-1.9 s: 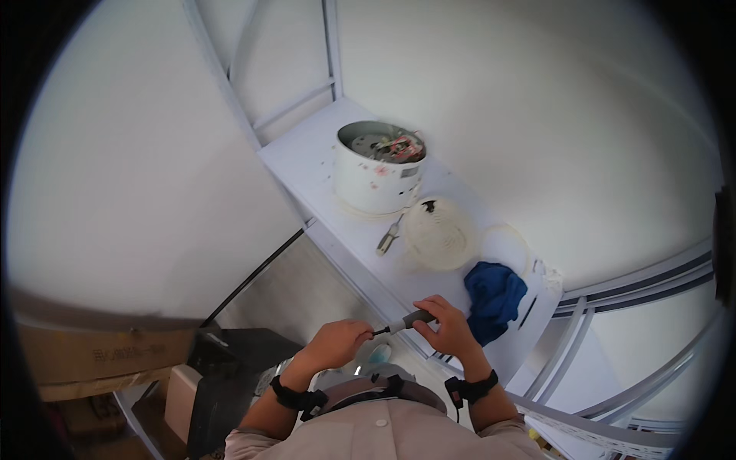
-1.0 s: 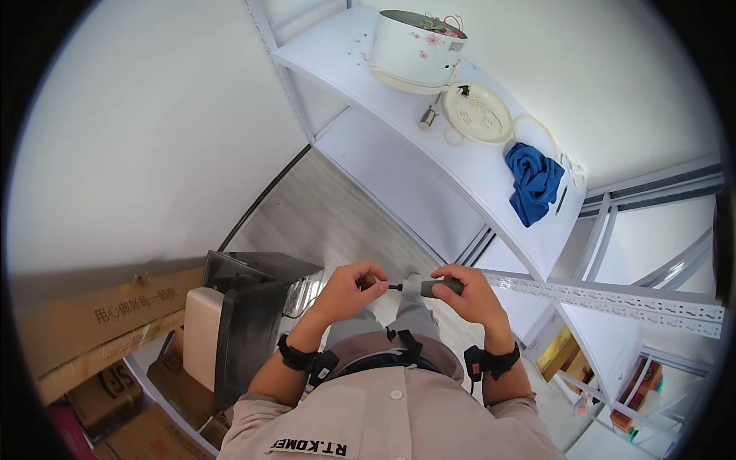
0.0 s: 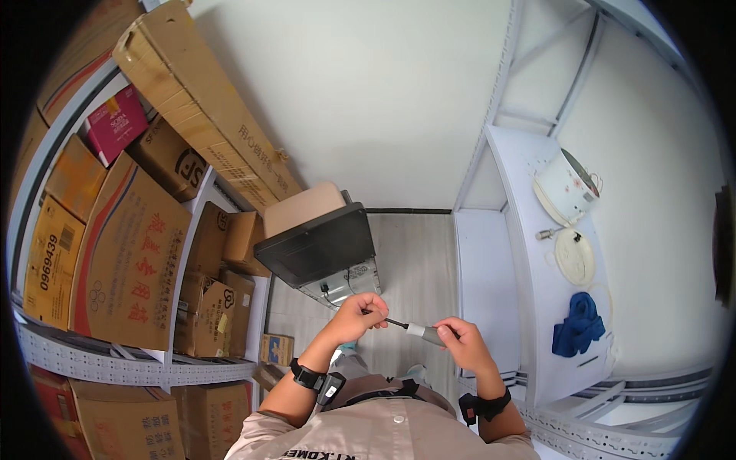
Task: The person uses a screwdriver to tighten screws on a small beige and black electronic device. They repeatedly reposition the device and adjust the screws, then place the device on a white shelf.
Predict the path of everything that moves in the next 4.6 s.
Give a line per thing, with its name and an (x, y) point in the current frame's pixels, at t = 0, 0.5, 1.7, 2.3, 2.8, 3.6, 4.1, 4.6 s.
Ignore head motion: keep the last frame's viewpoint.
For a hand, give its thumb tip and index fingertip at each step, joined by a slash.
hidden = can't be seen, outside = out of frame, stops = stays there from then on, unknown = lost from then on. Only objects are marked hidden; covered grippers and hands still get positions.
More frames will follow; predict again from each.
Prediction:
screwdriver with grey and white handle: (419, 330) (390, 274) (382, 258) (383, 254) (386, 250) (386, 252) (385, 256) (387, 260)
left hand: (385, 313)/(385, 311) (362, 239)/(372, 243) (366, 225)/(373, 223) (368, 223)/(373, 223) (373, 227)/(373, 232) (374, 231)/(375, 231) (370, 235)/(373, 227) (362, 222)/(370, 224)
right hand: (440, 328)/(435, 329) (406, 285)/(404, 284) (388, 276)/(390, 270) (394, 268)/(392, 265) (387, 271)/(399, 255) (392, 268)/(398, 261) (400, 266)/(390, 268) (402, 272)/(395, 271)

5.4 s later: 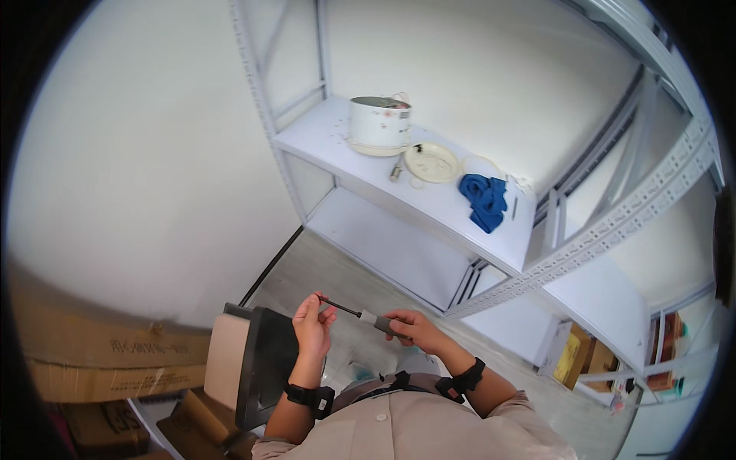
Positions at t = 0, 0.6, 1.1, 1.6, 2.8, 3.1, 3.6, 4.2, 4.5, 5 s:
screwdriver with grey and white handle: (368, 317) (520, 333) (600, 329) (610, 336) (595, 323) (573, 321) (463, 340) (333, 369) (313, 370) (306, 371)
left hand: (312, 298)/(319, 294) (478, 288)/(479, 289) (575, 297)/(573, 296) (568, 287)/(568, 285) (570, 295)/(570, 290) (545, 292)/(545, 291) (412, 340)/(409, 334) (282, 372)/(279, 365) (267, 373)/(263, 367) (263, 370)/(264, 366)
right hand: (391, 323)/(381, 320) (535, 340)/(524, 336) (607, 342)/(602, 336) (615, 349)/(611, 342) (603, 335)/(598, 328) (583, 329)/(576, 323) (485, 340)/(472, 335) (356, 368)/(345, 365) (335, 366)/(327, 368) (326, 369)/(319, 369)

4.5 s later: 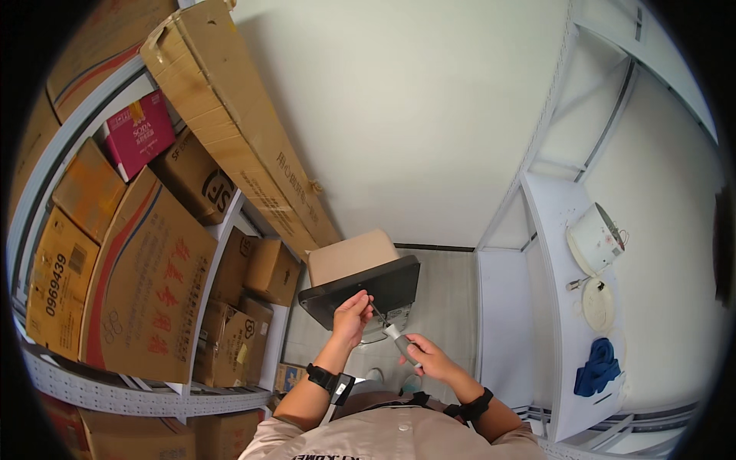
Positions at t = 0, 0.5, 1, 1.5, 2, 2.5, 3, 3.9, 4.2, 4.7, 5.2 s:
screwdriver with grey and white handle: (392, 331) (387, 327) (384, 327) stops
right hand: (409, 346)/(401, 341) (402, 341)/(395, 336) (396, 342)/(390, 336) (396, 337)/(390, 333) (384, 344)/(390, 330) (387, 346)/(386, 334) (399, 342)/(394, 333) (394, 344)/(391, 333) (382, 350)/(391, 329) (396, 341)/(388, 337) (389, 344)/(389, 334)

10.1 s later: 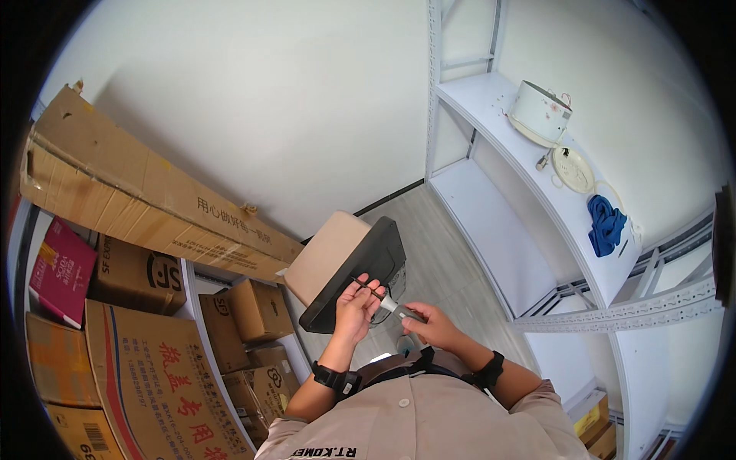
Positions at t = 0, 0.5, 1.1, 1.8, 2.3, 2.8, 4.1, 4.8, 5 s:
screwdriver with grey and white handle: (390, 304) (390, 305) (389, 304) (390, 306) (393, 306) (397, 309) (605, 376) (634, 409) (633, 407)
left hand: (366, 285)/(368, 277) (366, 287)/(368, 279) (368, 286)/(372, 281) (366, 287)/(364, 277) (369, 288)/(364, 277) (345, 283)/(361, 277) (599, 335)/(599, 332) (629, 349)/(628, 347) (629, 350)/(629, 348)
right hand: (407, 318)/(400, 307) (410, 317)/(398, 307) (403, 322)/(399, 304) (404, 321)/(396, 312) (408, 322)/(400, 311) (413, 322)/(404, 313) (607, 393)/(606, 379) (629, 424)/(632, 413) (629, 421)/(632, 411)

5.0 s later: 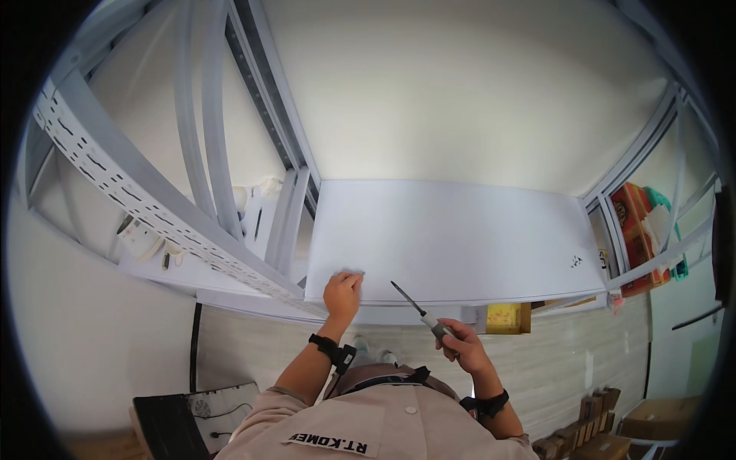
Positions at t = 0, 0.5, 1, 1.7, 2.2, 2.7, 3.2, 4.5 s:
screwdriver with grey and white handle: (430, 321) (398, 312) (287, 348) (185, 402) stops
left hand: (359, 279)/(359, 277) (349, 285)/(349, 278) (243, 354)/(246, 349) (170, 402)/(171, 400) (177, 397)/(174, 395) (179, 397)/(177, 395) stops
right hand: (444, 337)/(438, 321) (418, 326)/(408, 312) (310, 349)/(297, 342) (186, 405)/(188, 401) (187, 398)/(191, 395) (186, 394)/(190, 396) (186, 391)/(189, 397) (190, 400)/(191, 395)

